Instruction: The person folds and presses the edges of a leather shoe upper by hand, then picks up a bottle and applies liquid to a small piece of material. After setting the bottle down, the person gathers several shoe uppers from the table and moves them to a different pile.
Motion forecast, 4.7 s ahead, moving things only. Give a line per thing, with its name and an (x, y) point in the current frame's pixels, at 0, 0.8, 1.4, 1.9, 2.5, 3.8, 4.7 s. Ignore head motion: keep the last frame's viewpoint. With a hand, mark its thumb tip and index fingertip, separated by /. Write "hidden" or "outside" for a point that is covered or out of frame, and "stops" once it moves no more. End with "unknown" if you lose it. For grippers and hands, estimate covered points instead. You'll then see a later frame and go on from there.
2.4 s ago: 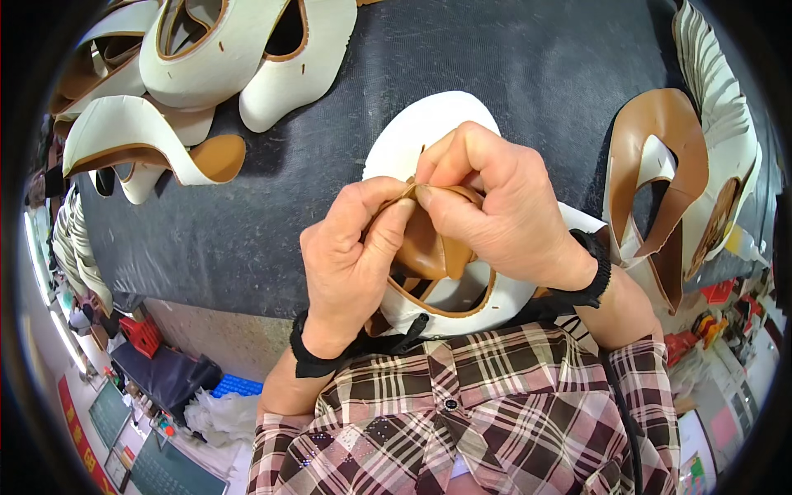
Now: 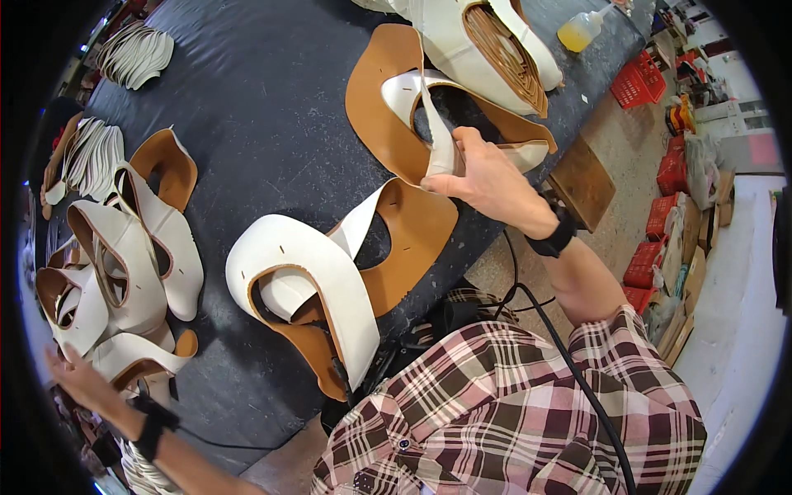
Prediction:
white shoe upper with tan lining: (402, 111) (215, 317) (291, 401) (284, 394) (301, 366) (293, 373) (274, 393)
right hand: (431, 177)/(457, 144) (294, 320)/(228, 271) (220, 323)/(217, 271) (228, 334)/(222, 320) (244, 313)/(253, 310) (253, 320)/(252, 321) (242, 333)/(238, 333)

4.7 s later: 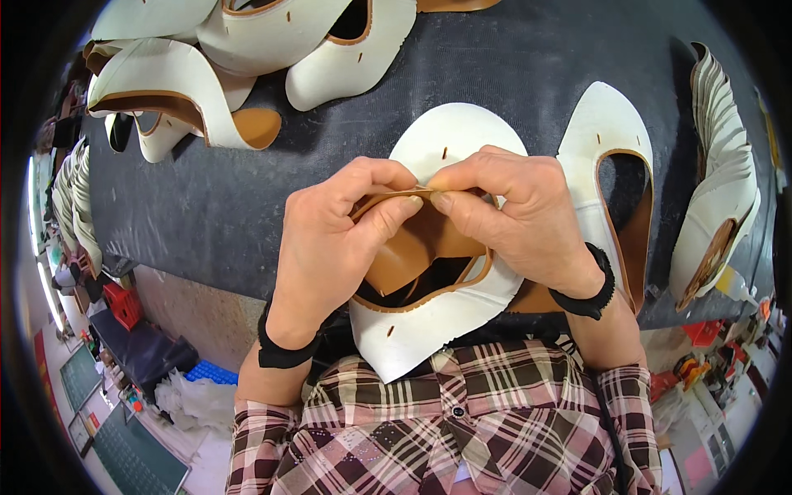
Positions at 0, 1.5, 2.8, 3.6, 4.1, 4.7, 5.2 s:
white shoe upper with tan lining: (423, 282) (443, 287) (129, 64) (115, 84) stops
white shoe upper with tan lining: (606, 188) (606, 188) (584, 175) (621, 186) (606, 55) (452, 242) (474, 245)
left hand: (408, 201)/(402, 182) (414, 216)/(416, 217) unknown
right hand: (449, 196)/(437, 188) (449, 210)/(438, 191) (618, 277)/(633, 252) (667, 278)/(689, 289) unknown

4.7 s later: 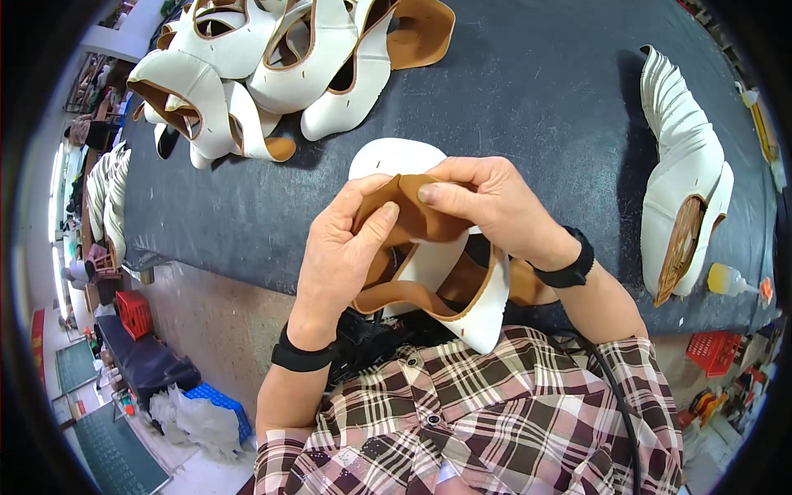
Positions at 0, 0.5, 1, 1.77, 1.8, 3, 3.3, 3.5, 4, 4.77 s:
white shoe upper with tan lining: (433, 254) (453, 251) (456, 258) (454, 255) (454, 255) (446, 249) (441, 249) (442, 247) (451, 249) (453, 249)
left hand: (392, 206)/(395, 187) (416, 194)/(415, 185) (418, 198)/(419, 188) (417, 194)/(416, 191) (418, 193)/(417, 191) (418, 193)/(409, 172) (416, 198)/(420, 187) (417, 199)/(419, 189) (425, 202)/(424, 197) (424, 194)/(422, 186)
right hand: (430, 191)/(415, 192) (441, 184)/(437, 184) (452, 191)/(442, 187) (448, 197)/(437, 193) (449, 198)/(438, 193) (445, 197)/(442, 195) (450, 201)/(443, 196) (453, 195)/(444, 189) (449, 198)/(443, 198) (453, 201)/(442, 190)

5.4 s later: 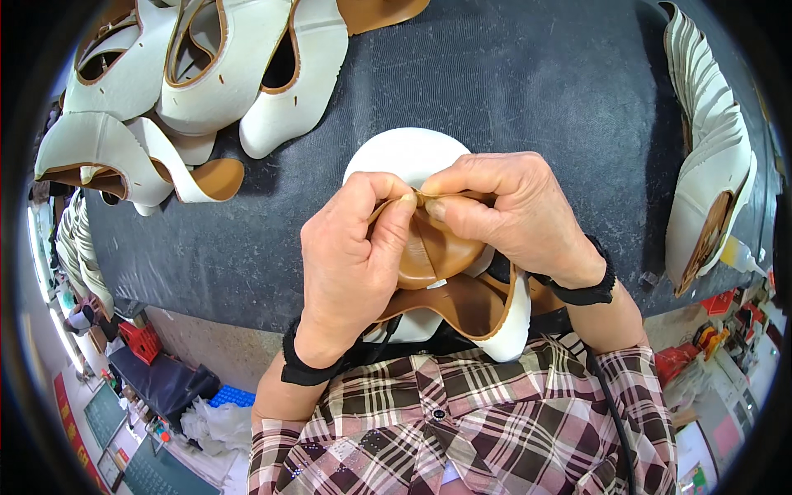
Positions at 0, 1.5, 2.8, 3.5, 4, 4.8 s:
white shoe upper with tan lining: (448, 272) (608, 190) stops
white shoe upper with tan lining: (403, 155) (405, 231) (397, 284) (420, 287) (417, 285) (411, 281)
left hand: (407, 202)/(400, 198) (355, 318)/(359, 307) (355, 264)/(355, 250) (360, 251)/(358, 233) (370, 263)/(366, 250) (360, 259)/(358, 245)
right hand: (439, 202)/(426, 194) (422, 324)/(391, 300) (386, 259)/(376, 238) (405, 244)/(395, 245) (400, 245)/(387, 245) (400, 250)/(388, 239)

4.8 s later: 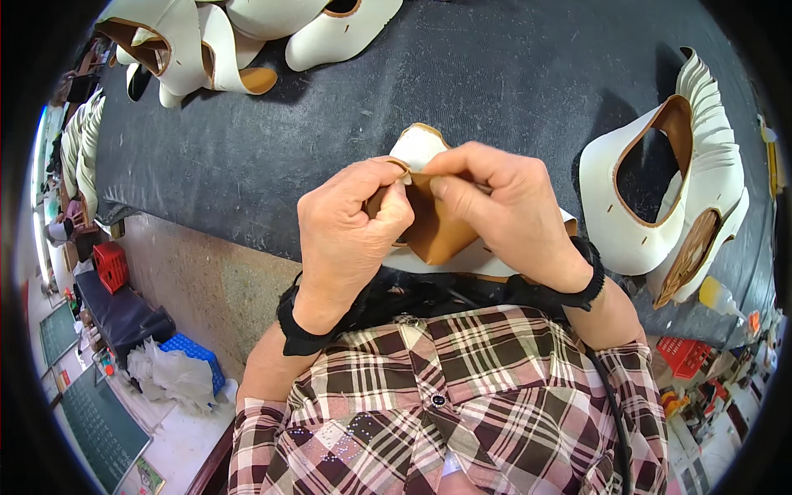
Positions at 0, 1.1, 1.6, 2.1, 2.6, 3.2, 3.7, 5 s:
left hand: (395, 191)/(398, 175) (405, 186)/(406, 172) (408, 181)/(405, 175) (410, 183)/(406, 178) (415, 179)/(411, 174) (417, 180)/(415, 169) (415, 173)/(404, 150) (420, 159)/(424, 170)
right hand: (445, 185)/(433, 174) (447, 175)/(433, 168) (445, 175)/(428, 170) (444, 182)/(431, 181) (451, 173)/(433, 174) (449, 180)/(439, 175) (453, 163)/(447, 160) (453, 160)/(445, 165)

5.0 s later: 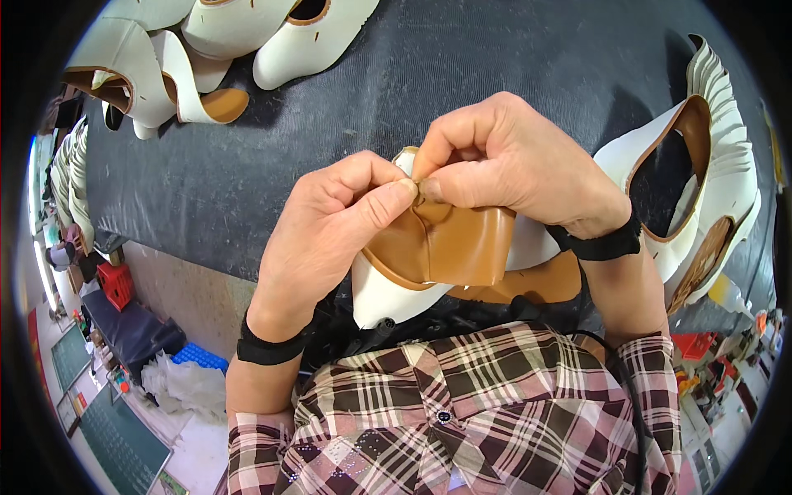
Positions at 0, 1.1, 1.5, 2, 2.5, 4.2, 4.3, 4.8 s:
white shoe upper with tan lining: (436, 247) (460, 200) (504, 208) (481, 221) (477, 215) (471, 190) (468, 190) (463, 194)
left hand: (402, 183)/(409, 193) (383, 156)/(402, 165) (427, 200)/(436, 199) (421, 198)/(429, 203) (415, 194)/(416, 202) (413, 175)/(425, 194) (403, 174)/(417, 195) (398, 189)/(404, 197)
right hand: (440, 182)/(432, 185) (511, 268)/(519, 245) (498, 238)/(486, 211) (479, 227)/(460, 166) (467, 235)/(449, 168) (452, 205)/(438, 153) (451, 207)/(434, 155) (439, 202)/(431, 158)

